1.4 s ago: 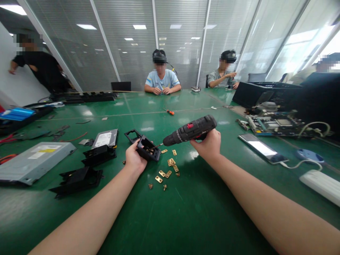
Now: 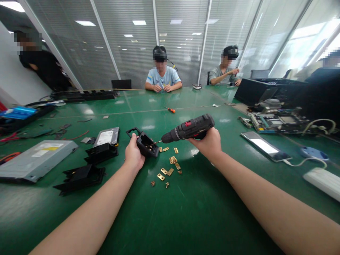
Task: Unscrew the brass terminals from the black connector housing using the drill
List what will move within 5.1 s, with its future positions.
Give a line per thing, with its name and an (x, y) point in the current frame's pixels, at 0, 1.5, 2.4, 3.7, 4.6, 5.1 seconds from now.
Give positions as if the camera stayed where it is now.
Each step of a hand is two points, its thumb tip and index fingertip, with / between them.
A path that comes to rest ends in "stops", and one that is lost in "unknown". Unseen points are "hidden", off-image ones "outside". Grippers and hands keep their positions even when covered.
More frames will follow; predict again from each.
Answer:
black cordless drill with red switch: (192, 129) (197, 136) (196, 137) (196, 137) (196, 145) (196, 141)
left hand: (135, 134)/(142, 135) (135, 132)/(141, 135) (135, 131)/(132, 127) (129, 130)/(132, 126) (141, 138)/(143, 138) (141, 137)/(142, 138)
right hand: (188, 137)/(197, 131) (196, 154)/(188, 146) (197, 155)/(188, 146) (197, 155)/(187, 146) (199, 167)/(181, 147) (221, 147)/(185, 145)

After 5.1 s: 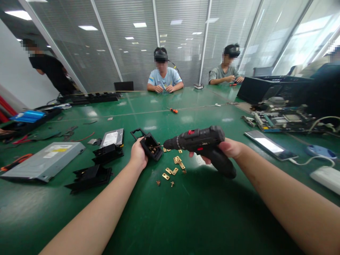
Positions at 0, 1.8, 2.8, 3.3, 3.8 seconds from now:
black cordless drill with red switch: (201, 140) (200, 168) (200, 167) (201, 167) (199, 170)
right hand: (226, 146)/(189, 144) (220, 163)/(182, 154) (219, 164)/(180, 156) (221, 160)/(180, 156) (218, 164)/(180, 154)

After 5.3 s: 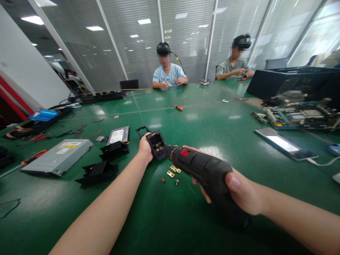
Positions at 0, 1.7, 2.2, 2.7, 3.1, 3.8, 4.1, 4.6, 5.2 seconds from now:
left hand: (152, 133)/(157, 134) (149, 128)/(161, 135) (150, 128)/(152, 131) (148, 136)/(155, 130) (150, 139)/(158, 131) (153, 141)/(160, 133) (149, 141)/(158, 133) (152, 141)/(160, 135) (153, 139)/(158, 135)
right hand: (226, 172)/(186, 151) (226, 176)/(185, 152) (231, 181)/(183, 151) (224, 180)/(185, 150) stops

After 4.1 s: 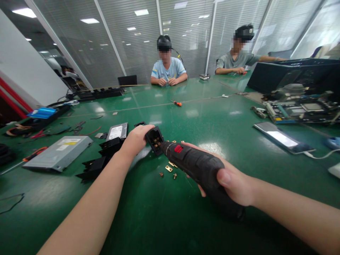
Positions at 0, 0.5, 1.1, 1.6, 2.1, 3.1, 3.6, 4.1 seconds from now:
left hand: (147, 137)/(156, 129) (150, 137)/(158, 131) (151, 135)/(156, 131) (153, 133)/(156, 133) (152, 134)/(154, 132) (152, 128)/(159, 130) stops
right hand: (215, 172)/(182, 145) (217, 171)/(182, 145) (217, 173)/(181, 145) (217, 172)/(182, 145) (216, 173)/(181, 146) (220, 170)/(182, 145) (221, 172)/(182, 146) (225, 163)/(184, 147)

